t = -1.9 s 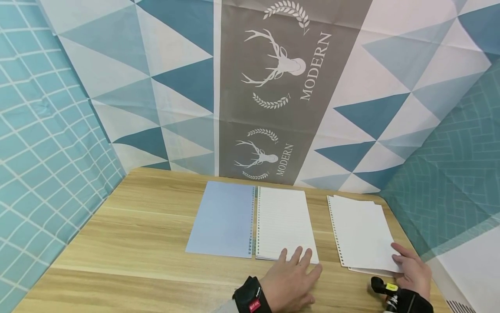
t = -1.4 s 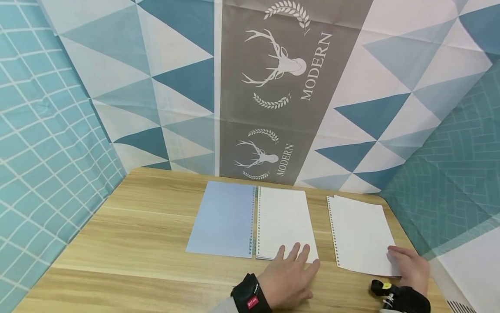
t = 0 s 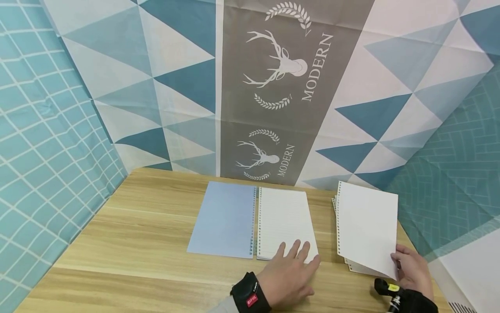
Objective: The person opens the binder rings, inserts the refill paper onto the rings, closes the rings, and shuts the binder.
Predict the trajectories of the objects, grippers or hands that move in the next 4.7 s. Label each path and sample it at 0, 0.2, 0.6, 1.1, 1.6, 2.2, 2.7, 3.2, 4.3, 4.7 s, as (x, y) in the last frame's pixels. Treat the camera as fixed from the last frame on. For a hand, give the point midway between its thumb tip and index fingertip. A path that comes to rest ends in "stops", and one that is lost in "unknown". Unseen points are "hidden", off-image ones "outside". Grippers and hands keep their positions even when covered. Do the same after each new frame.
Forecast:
white punched refill sheet: (367, 228) (366, 226) (364, 220) (363, 216) (362, 212) (352, 207) (347, 202) (338, 200) (317, 204) (307, 211)
left hand: (315, 279) (314, 271) (307, 254) (291, 226) unknown
right hand: (393, 253) (392, 248) (387, 240) unknown

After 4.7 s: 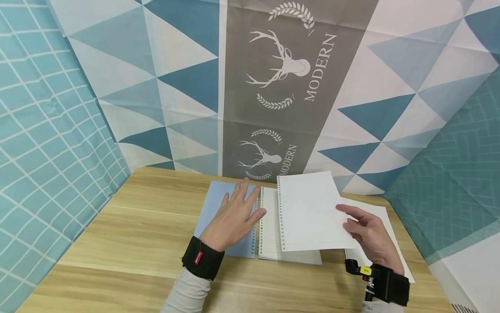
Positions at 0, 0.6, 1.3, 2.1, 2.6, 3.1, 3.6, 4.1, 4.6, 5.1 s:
white punched refill sheet: (309, 211) (308, 228) (303, 233) (301, 214) (296, 212) (291, 212) stops
right hand: (336, 216) (326, 223) (322, 233) (324, 220) (318, 218) (314, 217) stops

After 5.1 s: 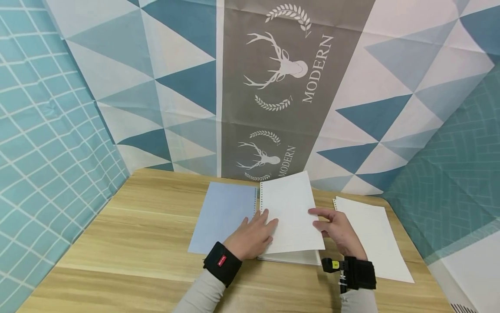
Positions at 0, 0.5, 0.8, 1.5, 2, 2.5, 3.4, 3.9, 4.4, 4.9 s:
left hand: (270, 231) (268, 233) (267, 234) (264, 236) (263, 237) (262, 240) (257, 240) (255, 246) (255, 249) (256, 253)

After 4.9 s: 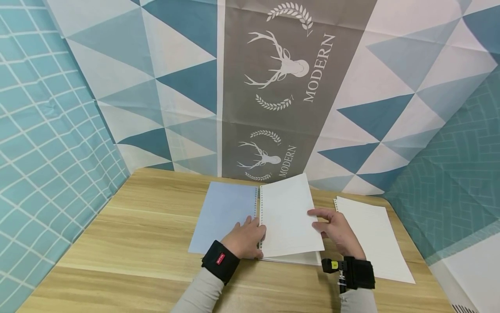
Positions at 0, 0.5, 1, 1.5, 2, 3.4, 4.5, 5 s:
right hand: (308, 220) (308, 221) (308, 221) (309, 221) (308, 226) (278, 239) (280, 244) (283, 243)

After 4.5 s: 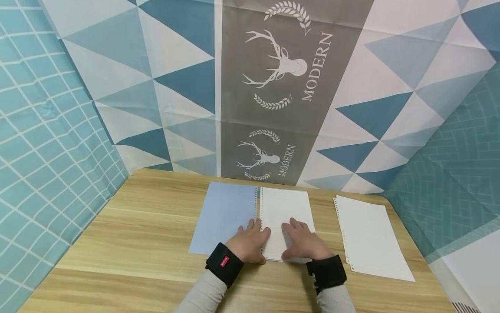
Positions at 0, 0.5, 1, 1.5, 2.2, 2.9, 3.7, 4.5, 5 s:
right hand: (280, 244) (283, 243) (283, 241) (283, 240) (293, 227) (300, 225) stops

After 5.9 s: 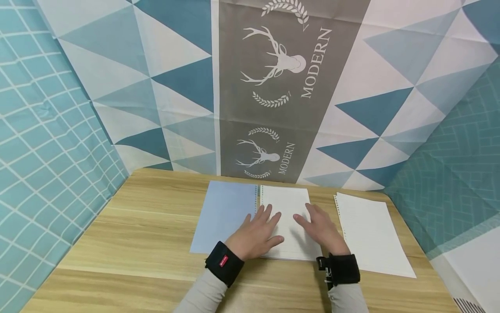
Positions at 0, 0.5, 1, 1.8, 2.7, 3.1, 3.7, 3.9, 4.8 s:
left hand: (277, 227) (290, 231) (301, 247) (302, 257) (300, 264) (300, 265) (298, 267) stops
right hand: (298, 212) (314, 209) (350, 218) (389, 257) (392, 261) (393, 260) (392, 259) (392, 258) (393, 250)

